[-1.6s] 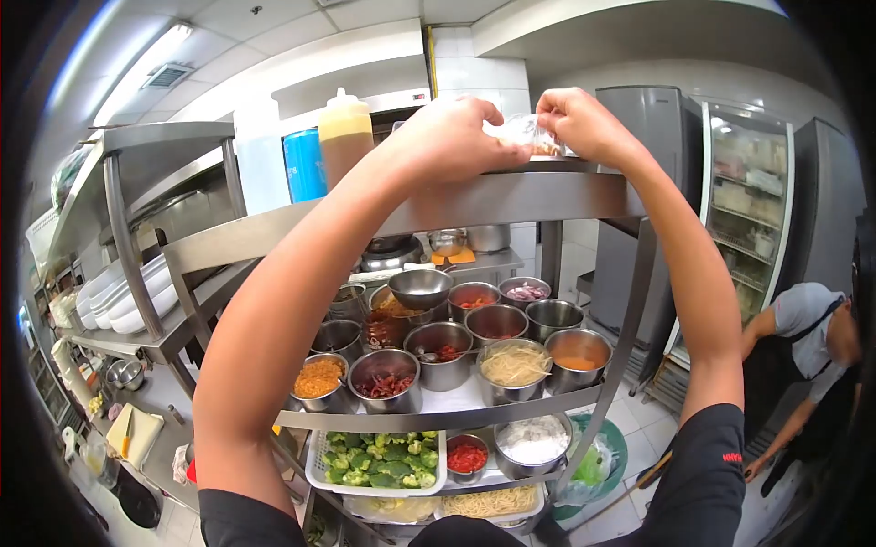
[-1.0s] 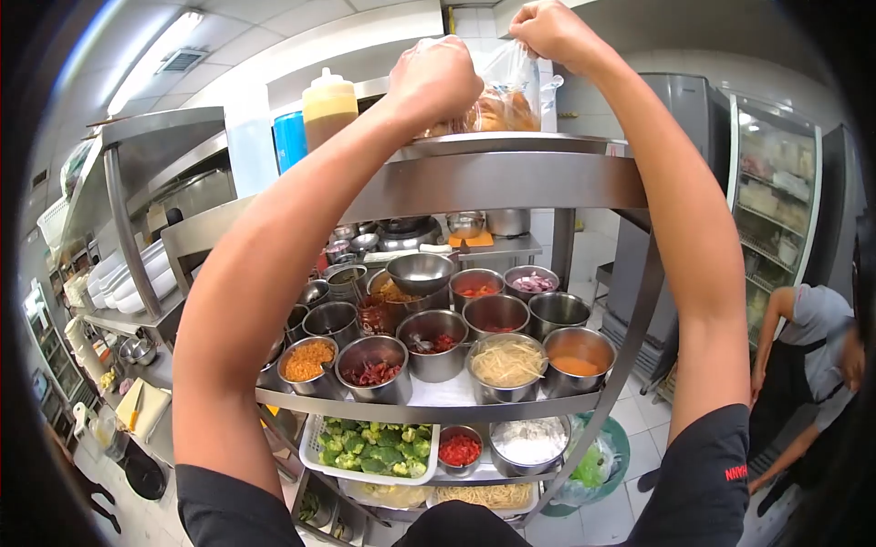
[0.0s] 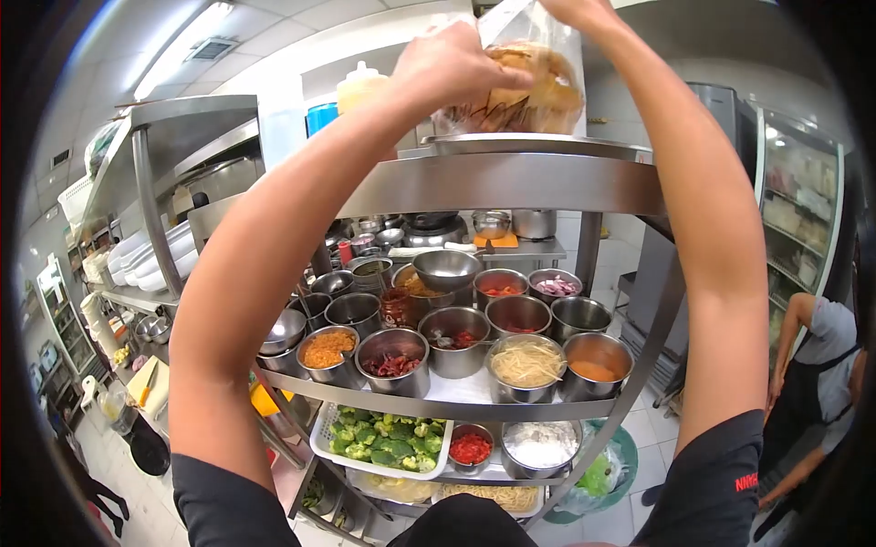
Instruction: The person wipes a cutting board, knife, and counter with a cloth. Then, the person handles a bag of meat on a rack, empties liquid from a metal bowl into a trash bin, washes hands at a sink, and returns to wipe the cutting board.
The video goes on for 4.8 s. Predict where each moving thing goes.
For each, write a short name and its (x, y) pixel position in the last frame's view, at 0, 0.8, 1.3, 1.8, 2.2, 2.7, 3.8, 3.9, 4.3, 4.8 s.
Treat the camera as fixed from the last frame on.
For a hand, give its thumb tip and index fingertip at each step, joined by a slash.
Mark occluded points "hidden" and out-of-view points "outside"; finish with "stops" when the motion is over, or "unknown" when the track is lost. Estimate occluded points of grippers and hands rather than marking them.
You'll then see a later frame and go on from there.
clear plastic bag: (520, 75) (534, 90) (524, 100) (547, 86) (544, 102) (539, 86) (557, 90) (555, 90) (525, 94) (515, 99)
golden-brown cooked meat: (513, 98) (506, 106) (504, 107) (547, 91) (534, 116) (542, 117) (551, 112) (551, 112) (523, 114) (497, 115)
left hand: (511, 65)/(471, 37) (447, 79)/(437, 70) (443, 68)/(433, 79) (453, 8)/(449, 8) (465, 53)/(458, 63) (465, 7)/(469, 21) (507, 81)/(486, 79) (492, 75)/(477, 72) (462, 14)/(456, 17) (454, 38)/(450, 51)
right hand: outside (570, 70)/(586, 66) (632, 105)/(635, 113) (644, 94)/(647, 99) (641, 128)/(644, 135) (646, 112)/(648, 103) (579, 25)/(573, 22) (577, 31)/(571, 28) (561, 90)/(563, 76) (535, 81)/(552, 80)

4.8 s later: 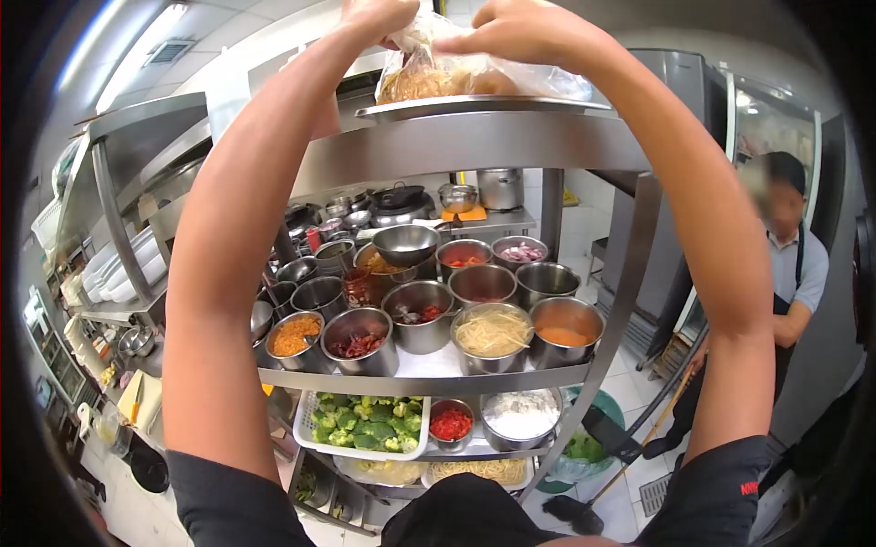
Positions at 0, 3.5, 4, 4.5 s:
clear plastic bag: (458, 66) hidden (633, 383) hidden

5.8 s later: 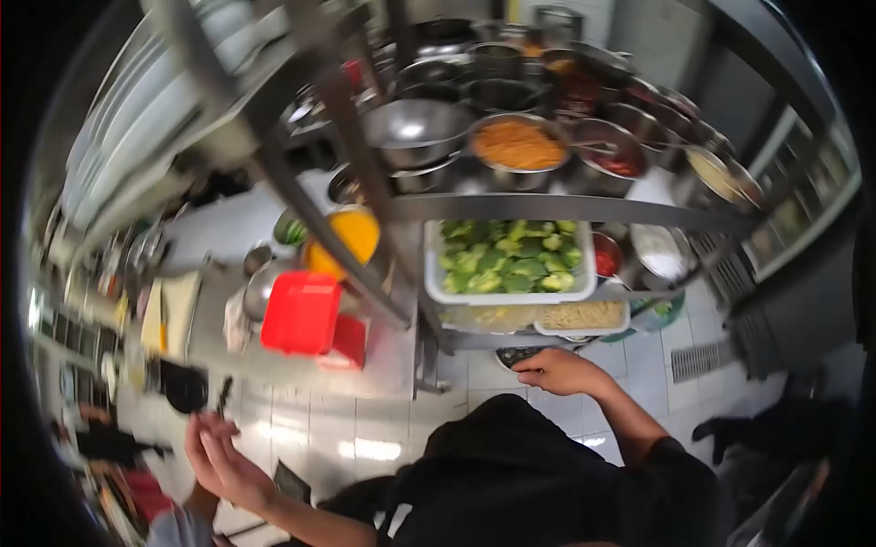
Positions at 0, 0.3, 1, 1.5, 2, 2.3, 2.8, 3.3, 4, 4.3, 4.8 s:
left hand: (201, 436)/(192, 413) (316, 397)/(302, 344) (679, 107)/(669, 92) (666, 116)/(668, 107) (673, 101)/(672, 92) (684, 84)/(678, 73) (735, 110)/(711, 86) (596, 259)/(607, 253) (524, 329)/(575, 310) (589, 343)/(603, 334) (559, 361)/(581, 350)
right hand: (525, 379)/(519, 370) (619, 322)/(609, 306) (764, 218)/(768, 207) (726, 232)/(731, 221) (729, 229)/(731, 218) (725, 228)/(728, 218) (733, 226)/(732, 212) (770, 300)/(749, 278) (768, 393)/(747, 365) (756, 416)/(743, 393) (742, 373)/(734, 361)

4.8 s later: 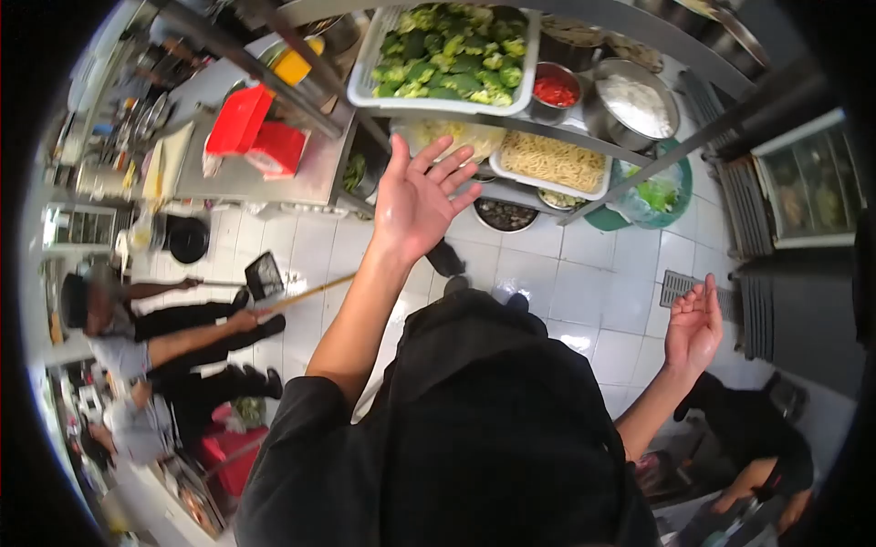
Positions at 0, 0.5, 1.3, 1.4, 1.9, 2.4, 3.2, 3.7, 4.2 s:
left hand: (397, 136)/(449, 141) (372, 188)/(396, 191) (528, 249)/(529, 249) (543, 262)/(542, 260) (503, 273)/(498, 271) (723, 253)/(722, 247) (603, 264)/(595, 266) (725, 158)/(716, 151) (688, 264)/(674, 266)
right hand: (714, 293)/(708, 270) (670, 253)/(658, 232) (689, 384)/(686, 364) (695, 376)/(691, 359) (723, 299)/(715, 286) (773, 343)/(770, 332) (808, 234)/(803, 226) (808, 200)/(802, 195) (775, 174)/(767, 171)

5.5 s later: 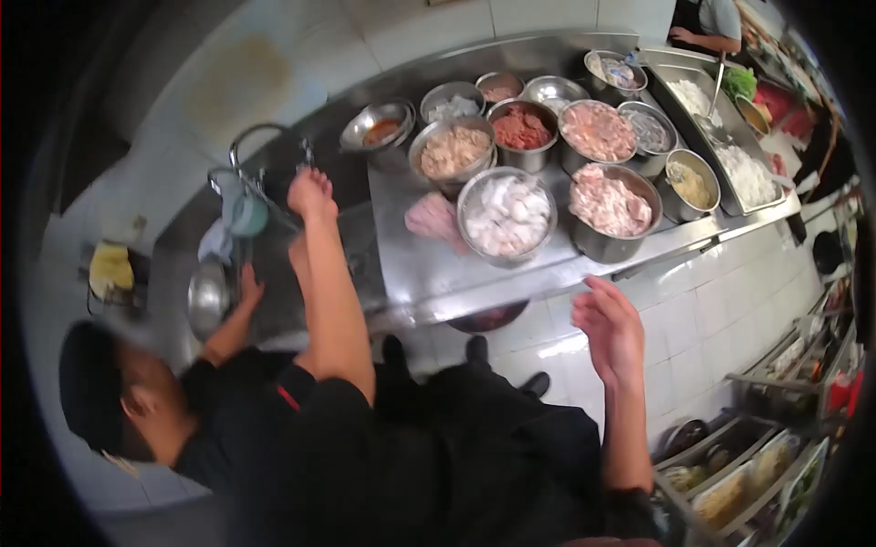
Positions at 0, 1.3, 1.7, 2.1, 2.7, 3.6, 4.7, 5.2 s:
left hand: (307, 164)/(310, 164) (271, 276)/(272, 272) (295, 273)/(300, 268) (311, 294)/(323, 286) (310, 297)/(320, 288) (726, 234)/(728, 231) (753, 164)/(747, 160) (760, 148)/(755, 145)
right hand: (600, 293)/(587, 281) (285, 223)/(291, 223) (269, 221)/(274, 219) (276, 213)/(281, 216) (321, 239)/(325, 237) (722, 361)/(717, 359) (727, 314)/(726, 313) (802, 194)/(799, 195)

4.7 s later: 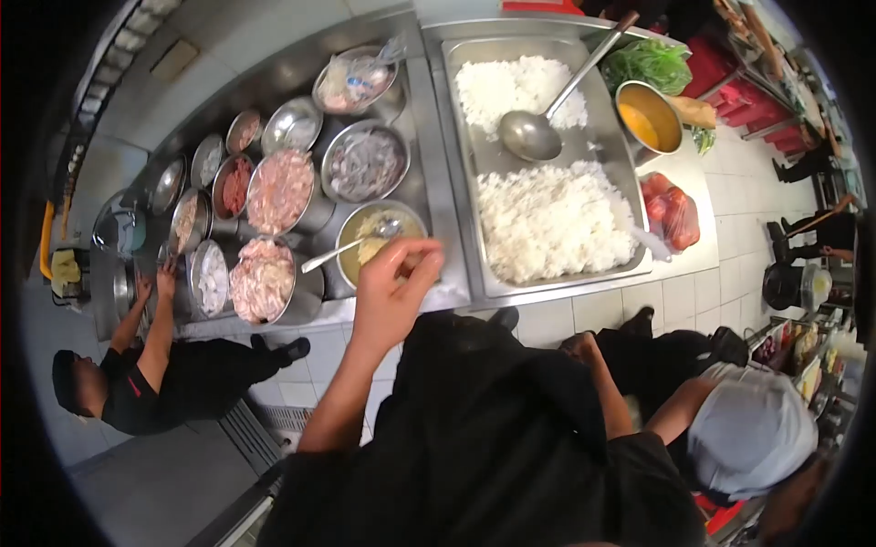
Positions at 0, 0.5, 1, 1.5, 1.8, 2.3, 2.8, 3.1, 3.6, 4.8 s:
metal bowl of raw eggs: (646, 120) (646, 120) (643, 121) (748, 168) (788, 292) (738, 431) (680, 486) (668, 491) (721, 462) (684, 534)
left hand: (435, 260)/(435, 248) (512, 213)/(511, 204) (614, 232)/(609, 222) (682, 231)/(684, 223) (709, 271)/(711, 263) (736, 408)/(733, 394) (695, 462)/(698, 458) (686, 468)/(690, 465) (728, 437)/(732, 434) (704, 515)/(707, 514)
right hand: (569, 353)/(571, 350) (729, 248)/(726, 246) (666, 131)/(669, 132) (755, 195)/(760, 198) (776, 320)/(779, 318) (715, 450)/(717, 453) (653, 495)/(651, 501) (647, 505)/(642, 506) (693, 486)/(690, 488) (675, 531)/(675, 538)

